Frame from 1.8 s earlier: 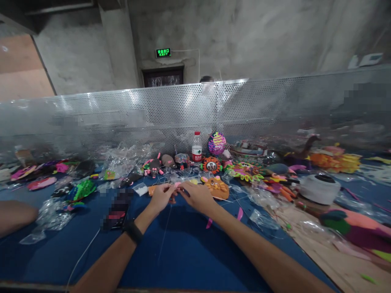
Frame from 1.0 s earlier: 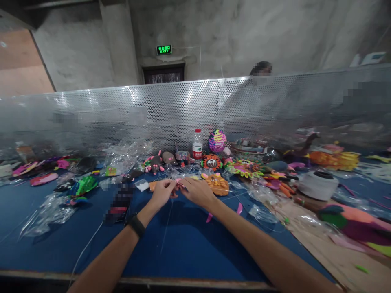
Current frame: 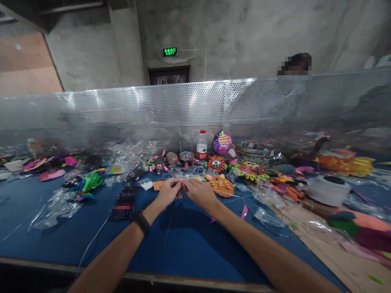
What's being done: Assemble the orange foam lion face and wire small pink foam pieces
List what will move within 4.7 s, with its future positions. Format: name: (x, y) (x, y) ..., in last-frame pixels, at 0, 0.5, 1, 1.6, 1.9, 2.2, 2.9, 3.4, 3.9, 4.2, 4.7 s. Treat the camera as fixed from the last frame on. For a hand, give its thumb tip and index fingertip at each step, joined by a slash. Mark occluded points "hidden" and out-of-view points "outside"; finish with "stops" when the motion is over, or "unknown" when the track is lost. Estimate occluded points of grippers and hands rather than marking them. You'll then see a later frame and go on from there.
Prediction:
thin silver wire: (169, 221) (170, 221) (166, 222) (165, 219) (165, 218) (168, 222) (167, 209) (163, 214) (161, 218) stops
right hand: (185, 185)/(183, 185) (185, 184)/(183, 186) (185, 182)/(186, 189) (184, 184)/(186, 189) (184, 181)/(185, 187) (185, 180)/(185, 185) (187, 181)/(185, 181) (186, 181)/(184, 187) (185, 182)/(185, 192) stops

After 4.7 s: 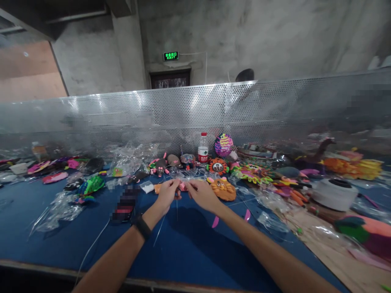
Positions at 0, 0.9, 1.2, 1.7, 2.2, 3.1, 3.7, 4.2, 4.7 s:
thin silver wire: (161, 225) (165, 213) (177, 207) stops
left hand: (184, 177)/(182, 187) (187, 181)/(183, 188) (185, 181)/(183, 183) (186, 181)/(184, 181) (184, 181)/(187, 183) (188, 181)/(185, 177) (186, 179)/(185, 183) (184, 177)/(186, 179) (181, 178)/(184, 178)
right hand: (186, 183)/(189, 196) (187, 183)/(186, 190) (187, 183)/(183, 185) (186, 182)/(188, 192) (187, 179)/(188, 190) (188, 178)/(184, 182) stops

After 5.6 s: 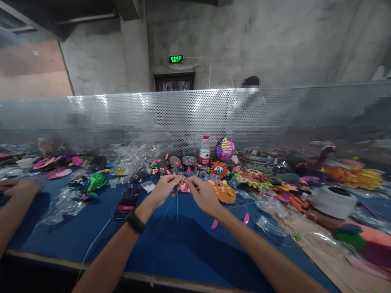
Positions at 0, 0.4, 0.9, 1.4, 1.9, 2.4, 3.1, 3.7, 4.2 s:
left hand: (184, 175)/(183, 184) (184, 175)/(183, 183) (178, 169)/(178, 178) (179, 171)/(175, 183) (183, 173)/(179, 184) (181, 178)/(186, 173) (181, 178)/(185, 174) (181, 177)/(185, 176) (179, 177)/(184, 177)
right hand: (187, 181)/(185, 188) (187, 181)/(183, 184) (184, 180)/(181, 179) (181, 181)/(178, 182) (183, 182)/(181, 186) (185, 180)/(184, 184) (185, 179)/(183, 179) (186, 179)/(183, 182) (183, 177)/(182, 177)

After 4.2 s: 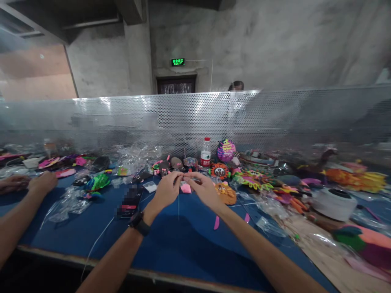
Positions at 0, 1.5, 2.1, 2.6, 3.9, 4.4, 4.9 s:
left hand: (181, 177)/(185, 177) (186, 180)/(186, 174) (185, 172)/(180, 182) (183, 170)/(181, 179) (185, 174)/(188, 175) (187, 177)/(184, 188) (185, 181)/(187, 176)

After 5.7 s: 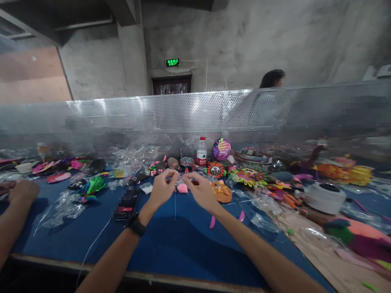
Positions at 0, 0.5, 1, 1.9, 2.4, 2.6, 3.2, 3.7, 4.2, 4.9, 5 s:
left hand: (179, 174)/(179, 177) (178, 178)/(182, 173) (182, 177)/(181, 188) (181, 181)/(182, 179) (180, 176)/(177, 185) (181, 176)/(180, 179) (179, 178)/(182, 179) (181, 178)/(182, 187) (180, 178)/(184, 179) (178, 179)/(181, 179) (177, 179)/(180, 178)

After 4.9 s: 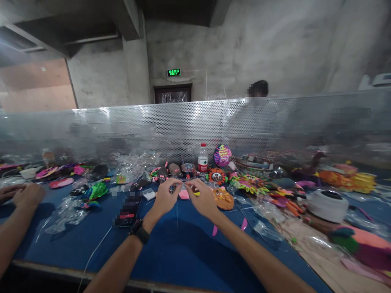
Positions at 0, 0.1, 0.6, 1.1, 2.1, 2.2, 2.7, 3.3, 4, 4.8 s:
left hand: (180, 184)/(183, 184) (179, 184)/(182, 183) (180, 182)/(184, 183) (182, 182)/(185, 185) (181, 184)/(185, 183) (181, 184)/(185, 184) (180, 181)/(184, 183) (180, 181)/(184, 186) (184, 184)/(181, 194) (186, 189)/(186, 187)

